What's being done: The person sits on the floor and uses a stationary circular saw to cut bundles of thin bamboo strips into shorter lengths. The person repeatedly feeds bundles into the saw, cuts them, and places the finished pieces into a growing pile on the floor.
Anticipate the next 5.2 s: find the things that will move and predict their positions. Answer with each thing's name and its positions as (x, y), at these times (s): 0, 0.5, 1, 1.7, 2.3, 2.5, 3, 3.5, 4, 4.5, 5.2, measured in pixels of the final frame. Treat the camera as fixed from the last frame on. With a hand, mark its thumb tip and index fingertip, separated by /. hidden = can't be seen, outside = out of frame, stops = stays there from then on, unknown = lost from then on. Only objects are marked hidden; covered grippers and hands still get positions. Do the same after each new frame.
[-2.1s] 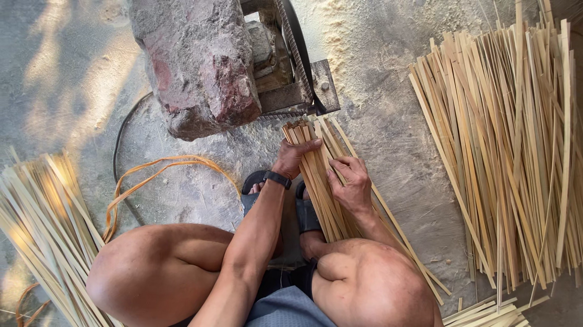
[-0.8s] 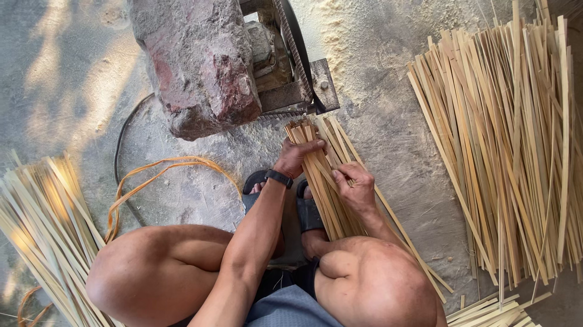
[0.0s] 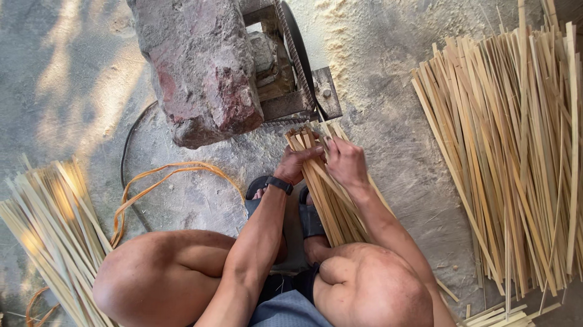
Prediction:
single bamboo strip: (348, 175) (365, 180) (350, 175) hidden hidden hidden hidden hidden hidden hidden hidden
single bamboo strip: hidden hidden hidden (339, 187) (347, 172) (349, 173) (349, 175) (348, 174) (353, 179) (350, 173) (348, 172)
right hand: (333, 142)/(330, 148) (352, 181)/(351, 170) (332, 142)/(334, 134) (333, 179)/(336, 175) (324, 132)/(326, 129) (338, 154)/(339, 151) (341, 157)/(339, 152) (335, 148)/(333, 156) (342, 166)/(343, 158) (330, 139)/(331, 133) (328, 139)/(330, 131)

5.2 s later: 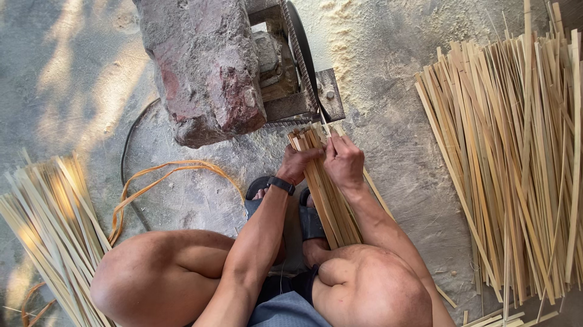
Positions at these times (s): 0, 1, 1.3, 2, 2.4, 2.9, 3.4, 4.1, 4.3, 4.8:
single bamboo strip: hidden hidden (343, 187) (348, 174) hidden hidden hidden hidden hidden hidden
single bamboo strip: hidden hidden hidden hidden (337, 184) (347, 173) hidden hidden hidden hidden
single bamboo strip: hidden hidden hidden hidden hidden hidden (340, 188) (351, 176) (353, 177) (352, 182)
left hand: (321, 151)/(321, 143) (322, 150)/(319, 148) (324, 150)/(320, 146) (323, 148)/(319, 142) (324, 148)/(321, 145) (319, 151)/(297, 147) (324, 154)/(322, 150) (322, 151)/(321, 144) stops
right hand: (329, 141)/(331, 133) (330, 137)/(332, 133) (340, 179)/(346, 168) (331, 137)/(328, 141) (341, 181)/(345, 171) (328, 138)/(330, 131) (333, 186)/(337, 177) (330, 139)/(332, 132) (338, 154)/(338, 150) (346, 168)/(345, 159)

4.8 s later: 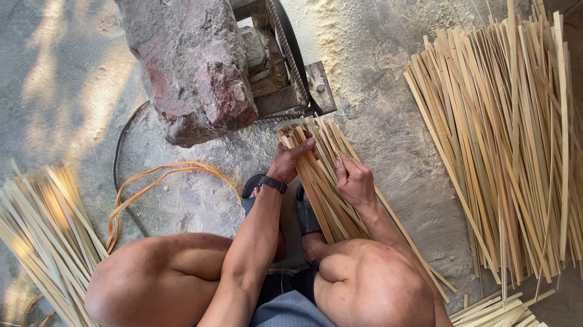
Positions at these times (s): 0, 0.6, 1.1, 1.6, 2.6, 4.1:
single bamboo strip: hidden hidden (339, 182) (346, 166) (346, 178) hidden
left hand: (312, 142)/(311, 136) (314, 144)/(312, 136) (309, 155)/(311, 133) (313, 150)/(313, 140) (311, 142)/(313, 138) (321, 148)/(318, 132)
right hand: (340, 160)/(339, 151) (328, 139)/(327, 148) (338, 182)/(338, 175) (335, 151)/(335, 142) (339, 167)/(339, 156) (329, 184)/(333, 172)

